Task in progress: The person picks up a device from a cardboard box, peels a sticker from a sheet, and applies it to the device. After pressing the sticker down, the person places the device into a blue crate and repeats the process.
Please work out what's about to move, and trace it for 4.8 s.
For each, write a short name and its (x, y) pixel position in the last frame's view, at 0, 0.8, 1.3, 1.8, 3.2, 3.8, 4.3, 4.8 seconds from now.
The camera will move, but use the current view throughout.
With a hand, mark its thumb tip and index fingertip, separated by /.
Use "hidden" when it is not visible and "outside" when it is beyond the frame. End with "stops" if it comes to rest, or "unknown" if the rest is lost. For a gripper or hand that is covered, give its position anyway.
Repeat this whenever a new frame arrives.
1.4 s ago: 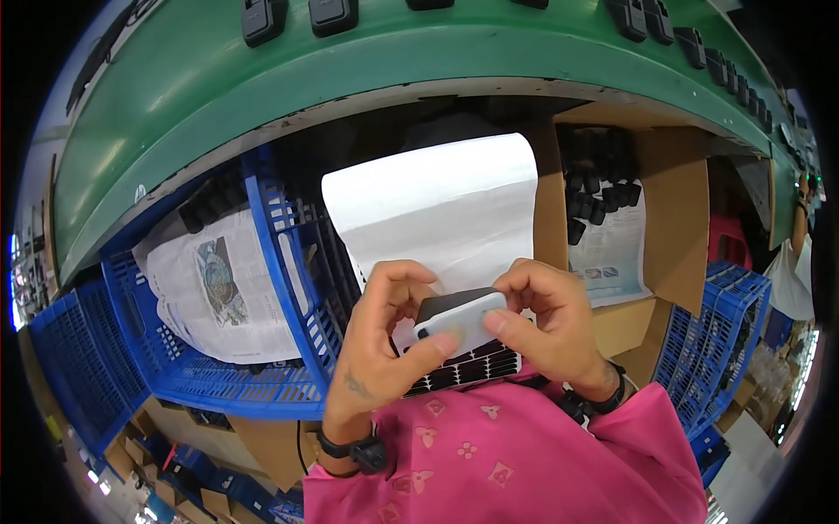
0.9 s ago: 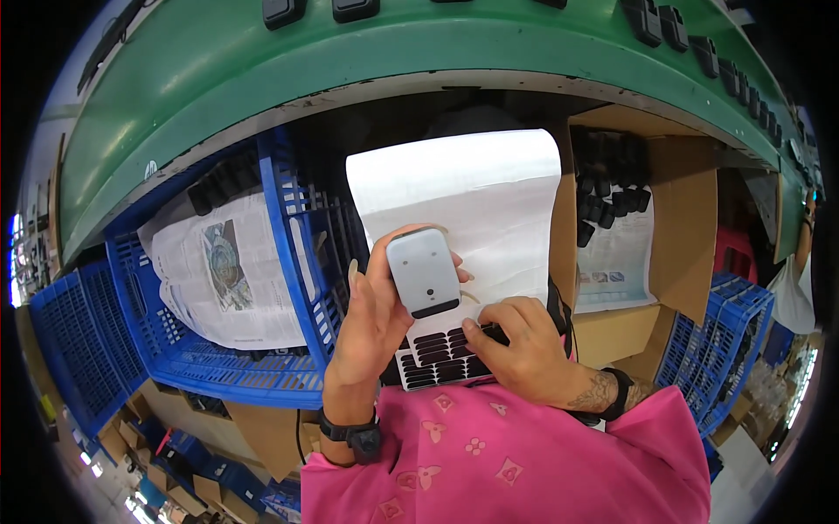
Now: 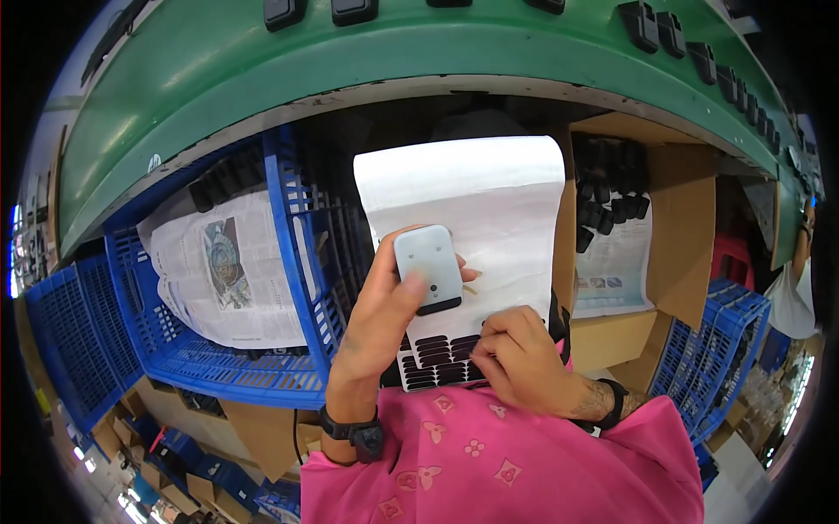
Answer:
black device with gray base: (429, 269) (493, 324) (492, 324) (491, 322) (259, 227) (180, 205) (190, 210) hidden
left hand: (420, 270)/(436, 230) (510, 342)/(501, 289) (512, 339)/(501, 288) (513, 336)/(500, 290) (235, 232)/(251, 210) (194, 221)/(187, 198) (203, 211)/(192, 206) (203, 113)/(179, 110)
right hand: (484, 351)/(489, 343) (534, 331)/(545, 319) (531, 329)/(544, 320) (528, 320)/(537, 312) (539, 245)/(546, 258) (540, 229)/(547, 239) (536, 226)/(544, 239) (541, 263)/(547, 269)

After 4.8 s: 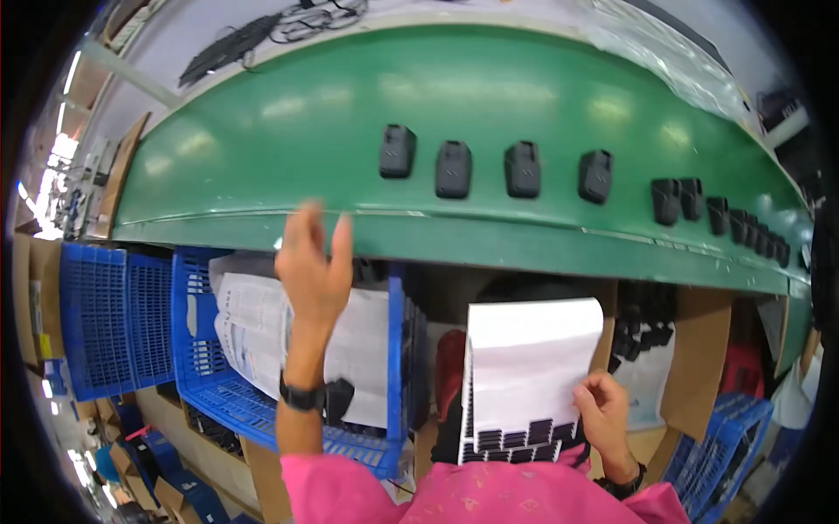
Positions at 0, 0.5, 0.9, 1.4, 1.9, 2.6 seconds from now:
black device with gray base: (397, 151) (358, 185) (494, 388) (508, 382) (544, 426) (546, 429)
left hand: (338, 220)/(311, 205) (377, 186)/(354, 154) (495, 379)/(499, 342) (525, 395)/(517, 350) (554, 436)/(557, 389) (560, 438)/(561, 396)
right hand: (578, 389)/(581, 394) (549, 442)/(552, 424) (545, 436)/(552, 429) (546, 440)/(555, 436) (589, 433)/(595, 427) (582, 425)/(585, 418)

